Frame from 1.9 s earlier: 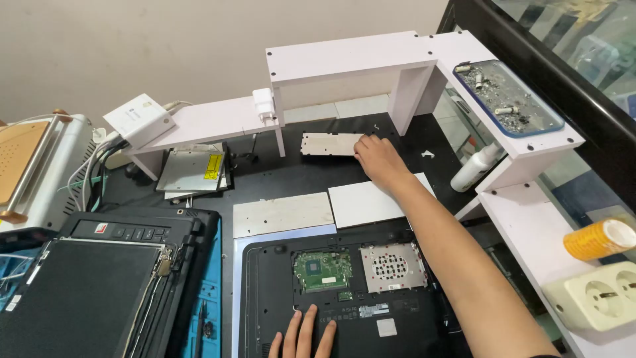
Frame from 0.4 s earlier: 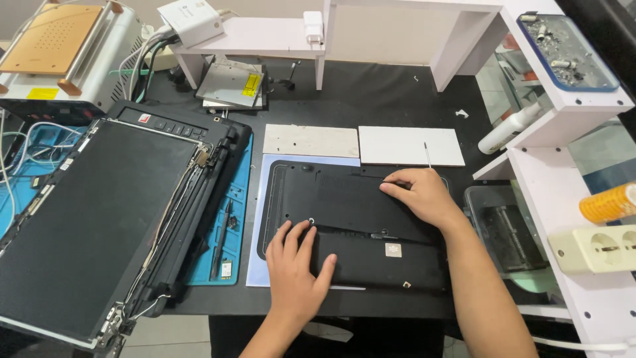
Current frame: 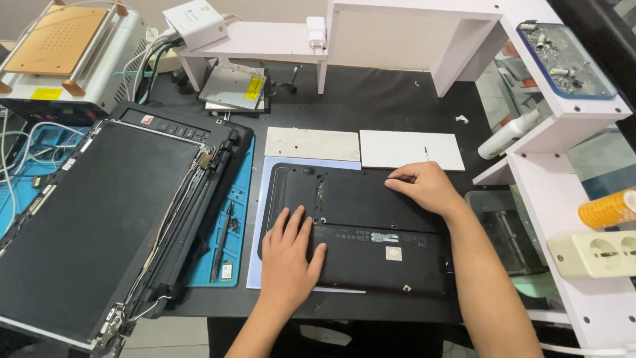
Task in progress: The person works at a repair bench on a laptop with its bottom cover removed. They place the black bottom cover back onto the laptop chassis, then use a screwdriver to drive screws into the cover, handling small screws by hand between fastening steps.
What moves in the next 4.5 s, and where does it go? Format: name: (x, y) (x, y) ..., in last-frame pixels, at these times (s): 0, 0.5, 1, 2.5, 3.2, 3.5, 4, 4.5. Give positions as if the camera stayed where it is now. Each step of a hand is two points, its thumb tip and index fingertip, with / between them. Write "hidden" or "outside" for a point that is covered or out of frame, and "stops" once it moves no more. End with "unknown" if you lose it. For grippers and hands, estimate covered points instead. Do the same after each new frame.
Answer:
black laptop: (364, 230) (364, 230) (364, 230) (364, 230) (364, 230) (364, 230) (364, 230) (370, 218)
long screwdriver with black and blue handle: (428, 159) (428, 159) (428, 159) (428, 159) (428, 159) (428, 159) (454, 196) hidden
left hand: (322, 247)/(308, 220) (322, 248)/(316, 220) (335, 240)/(319, 216) (346, 213)/(336, 177) (360, 223)/(332, 175) (361, 219)/(332, 173) (336, 196)/(327, 170) (334, 196)/(324, 169)
right hand: (389, 183)/(391, 177) (380, 185)/(385, 178) (439, 191)/(437, 177) (426, 212)/(434, 183) (406, 201)/(421, 170) (426, 174)/(434, 167) (431, 173)/(430, 176) (432, 170)/(427, 162)

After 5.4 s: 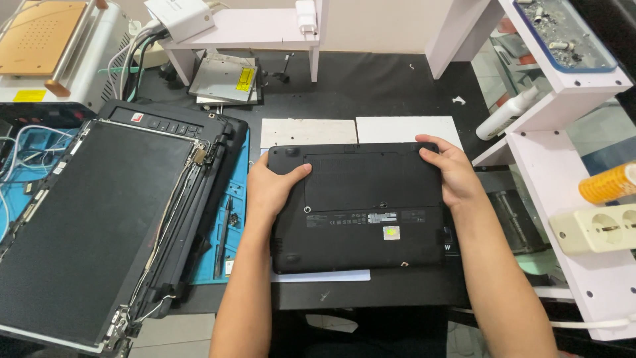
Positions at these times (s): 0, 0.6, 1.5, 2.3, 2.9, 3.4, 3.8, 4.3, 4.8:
black laptop access cover panel: (370, 181) (365, 185) (359, 183) (349, 180) (357, 185) stops
black laptop: (358, 208) (353, 212) (347, 211) stops
long screwdriver with black and blue handle: hidden hidden hidden (416, 234) (416, 236) (446, 219) (462, 228) (438, 230) (338, 206)
small clump of black screws: (234, 220) (234, 220) (234, 220) (234, 220) (234, 220) (238, 213) (241, 208) (246, 201) (333, 207)
left hand: (308, 170)/(291, 159) (309, 207)/(282, 141) (313, 197)/(275, 147) (283, 187)/(275, 162) (271, 193)/(276, 175) (236, 225)/(232, 216) (232, 219)/(233, 207) (241, 211)/(238, 198) (326, 215)/(328, 198)
right hand: (422, 152)/(416, 139) (407, 186)/(417, 136) (387, 200)/(417, 144) (432, 244)/(424, 206) (445, 218)/(444, 210) (478, 220)/(474, 214) (499, 240)/(493, 233) (466, 233)/(475, 232) (361, 214)/(362, 204)

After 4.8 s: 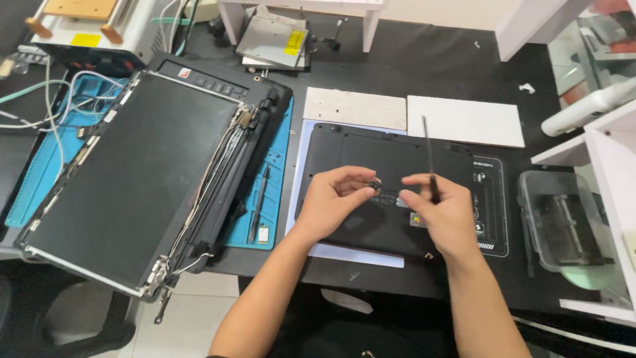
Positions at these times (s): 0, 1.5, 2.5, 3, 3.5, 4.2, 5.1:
long screwdriver with black and blue handle: (433, 179) (392, 190) (512, 196) (510, 234) (437, 266) (421, 280) (450, 206)
single tiny screw: hidden hidden (474, 214) (479, 244) (432, 255) (431, 255) (395, 152)
right hand: (405, 196)/(407, 186) (388, 192)/(388, 185) (485, 216)/(487, 211) (487, 244)/(490, 240) (439, 263)/(438, 250) (444, 276)/(432, 252) (449, 226)/(449, 211)

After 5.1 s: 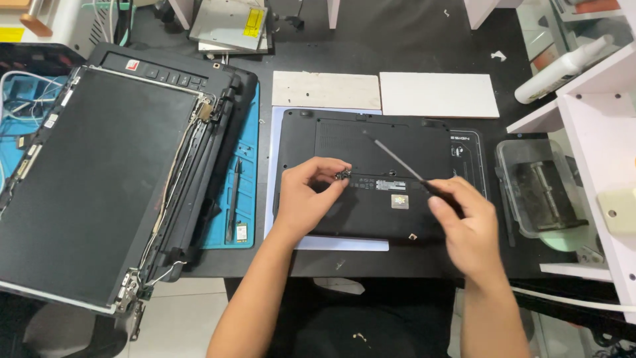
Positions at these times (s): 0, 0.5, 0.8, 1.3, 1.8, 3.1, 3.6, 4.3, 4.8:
long screwdriver with black and blue handle: (425, 184) (500, 246) (502, 242) (500, 238) (477, 239) (466, 241) (471, 239) (490, 250) (493, 257)
small clump of black screws: (343, 174) (329, 170) (261, 166) (260, 182) (263, 174) stops
single tiny screw: (366, 133) (408, 209) (411, 237) (411, 241) (390, 263) (382, 252) (380, 247) (386, 254) (393, 255)
left hand: (344, 180)/(343, 168) (330, 175)/(328, 162) (260, 170)/(255, 159) (260, 186)/(255, 174) (341, 251)/(336, 217) (383, 259)/(376, 255) (381, 260)/(374, 244) (381, 258)/(380, 252) (389, 259)/(388, 251)
right hand: (426, 205)/(425, 189) (530, 263)/(536, 257) (550, 241)/(553, 243) (550, 226)/(547, 234) (532, 223)/(521, 227) (520, 227)/(515, 232) (528, 231)/(523, 235) (548, 245)/(554, 244) (554, 255)/(557, 257)

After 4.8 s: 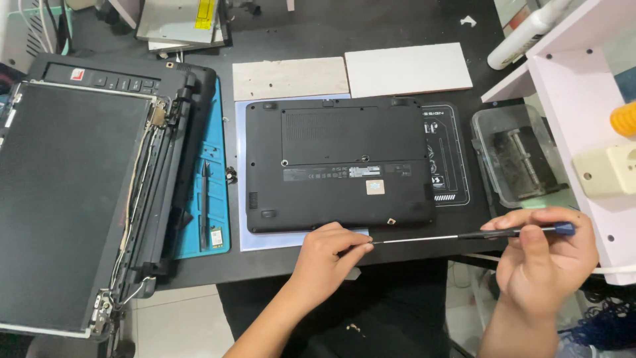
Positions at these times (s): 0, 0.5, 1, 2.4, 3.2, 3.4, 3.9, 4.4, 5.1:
long screwdriver with black and blue handle: (473, 235) (466, 231) (470, 230) (464, 229) (486, 211) (477, 209) (461, 208) (426, 202) (433, 201)
single tiny screw: (373, 243) (376, 245) (376, 243) (378, 243) (394, 217) (397, 218) (396, 218) hidden hidden
left hand: (369, 247)/(367, 240) (372, 252)/(369, 246) (367, 246)/(359, 247) (375, 250)/(364, 253) (382, 240)/(385, 206) (381, 239)/(384, 205) (381, 240)/(384, 206) (440, 209)/(437, 184) (446, 216)/(445, 192)
right hand: (531, 227)/(536, 228) (507, 216)/(522, 207) (510, 209)/(535, 196) (481, 221)/(517, 188) (503, 203)/(548, 178) (480, 198)/(520, 166) (464, 198)/(497, 163) (437, 181)/(452, 135) (447, 187)/(471, 164)

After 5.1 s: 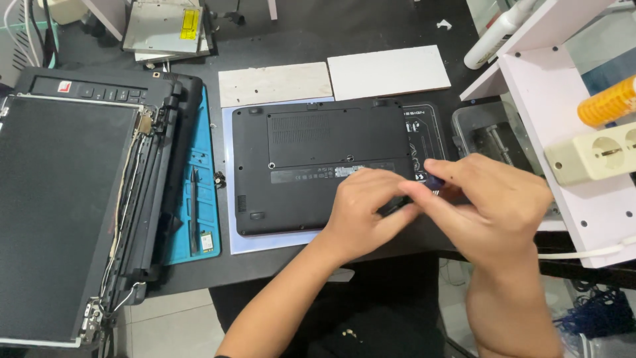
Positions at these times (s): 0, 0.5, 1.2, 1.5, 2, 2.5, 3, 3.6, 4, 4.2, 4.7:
long screwdriver with black and blue handle: (405, 200) (395, 201) (409, 209) (413, 206) (428, 202) (394, 178) (361, 187) (374, 191) (336, 207) (328, 220) (303, 220)
small clump of black screws: (220, 179) (220, 179) (220, 179) (220, 179) (220, 179) (220, 179) (217, 194) (216, 181) (252, 183) stops
left hand: (419, 213)/(417, 191) (402, 214)/(403, 200) (361, 228)/(363, 200) (361, 229)/(362, 200) (361, 229)/(362, 201) (345, 257)/(344, 231) (221, 205)/(205, 182) (220, 188)/(212, 179) (247, 191)/(242, 177) stops
right hand: (417, 186)/(437, 163) (404, 200)/(424, 167) (418, 205)/(421, 156) (410, 193)/(426, 164) (441, 192)/(459, 166) (433, 171)/(444, 170) (400, 172)/(404, 164) (414, 164)/(412, 156) (331, 159)/(320, 150) (272, 188)/(266, 178) (243, 190)/(239, 176)

